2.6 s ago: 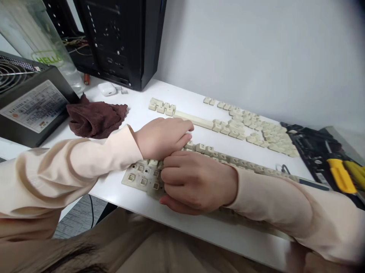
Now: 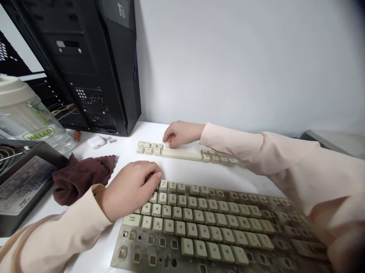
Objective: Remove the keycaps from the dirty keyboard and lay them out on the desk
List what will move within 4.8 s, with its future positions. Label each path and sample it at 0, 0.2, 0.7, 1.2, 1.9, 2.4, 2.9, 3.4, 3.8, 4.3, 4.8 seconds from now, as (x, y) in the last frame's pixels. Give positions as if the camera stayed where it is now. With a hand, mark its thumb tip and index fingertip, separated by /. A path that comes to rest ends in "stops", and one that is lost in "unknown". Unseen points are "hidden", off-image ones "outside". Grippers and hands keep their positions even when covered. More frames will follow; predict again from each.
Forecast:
left hand: (161, 172)/(160, 183) (161, 173)/(161, 184) (162, 172)/(163, 183) (162, 174)/(162, 184) (162, 174)/(163, 185) (161, 174)/(162, 184) (162, 174)/(163, 184) (162, 175)/(162, 184) (162, 175)/(163, 184) (165, 178)/(160, 190) (169, 188)/(168, 184)
right hand: (172, 145)/(163, 142) (170, 145)/(163, 142) (168, 144)/(165, 144) (161, 146)/(159, 145) (165, 142)/(163, 142) (175, 144)/(168, 143) (170, 145)/(166, 144) (169, 146)/(163, 144) (168, 146)/(163, 143) (159, 157)/(165, 163) outside/(194, 263)

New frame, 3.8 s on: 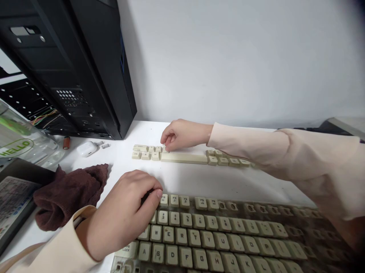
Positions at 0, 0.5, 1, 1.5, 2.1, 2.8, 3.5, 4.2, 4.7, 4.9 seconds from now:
cream V keycap: outside outside hidden hidden hidden (195, 179) (173, 148) stops
left hand: (160, 188)/(162, 198) (164, 194)/(159, 207) (169, 206)/(168, 197) (168, 207)/(168, 200) (168, 208)/(169, 202) (168, 205)/(169, 199) (165, 200)/(169, 199) stops
right hand: (167, 149)/(162, 146) (154, 172)/(162, 176) outside outside unknown

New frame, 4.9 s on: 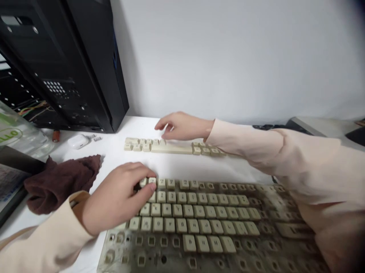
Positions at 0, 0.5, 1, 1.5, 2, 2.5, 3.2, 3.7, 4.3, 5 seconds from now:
cream B keycap: (189, 243) hidden hidden hidden (192, 170) (179, 130) (170, 139) stops
right hand: (165, 136)/(155, 130) outside/(192, 262) outside/(195, 264) outside/(205, 272) (189, 183)/(180, 174) (182, 134)/(171, 132) (174, 140)/(166, 139) (173, 141)/(163, 137) (172, 140)/(162, 136) outside/(202, 255)

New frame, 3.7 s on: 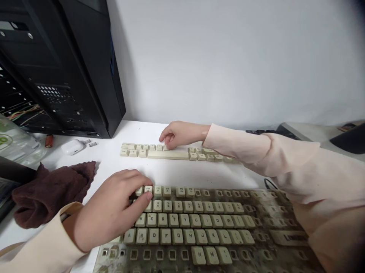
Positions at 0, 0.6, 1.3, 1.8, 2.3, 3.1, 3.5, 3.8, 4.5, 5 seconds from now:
cream N keycap: (198, 256) (198, 256) hidden hidden hidden (176, 143) (174, 144) (174, 146) (172, 149) (175, 150)
right hand: (169, 147)/(160, 143) (168, 147)/(159, 142) outside/(198, 269) outside outside (181, 145)/(172, 146) (175, 146)/(167, 142) (178, 145)/(171, 145) (176, 147)/(166, 143) (177, 137)/(168, 136)

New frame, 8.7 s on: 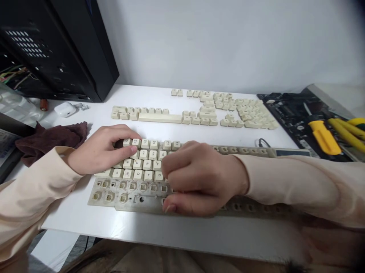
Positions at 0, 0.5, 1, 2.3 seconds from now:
cream M keycap: hidden (190, 127) (172, 101) (172, 112)
right hand: (159, 201)/(196, 195) (189, 133)/(176, 129) (177, 102)/(165, 100) (174, 109)/(162, 102)

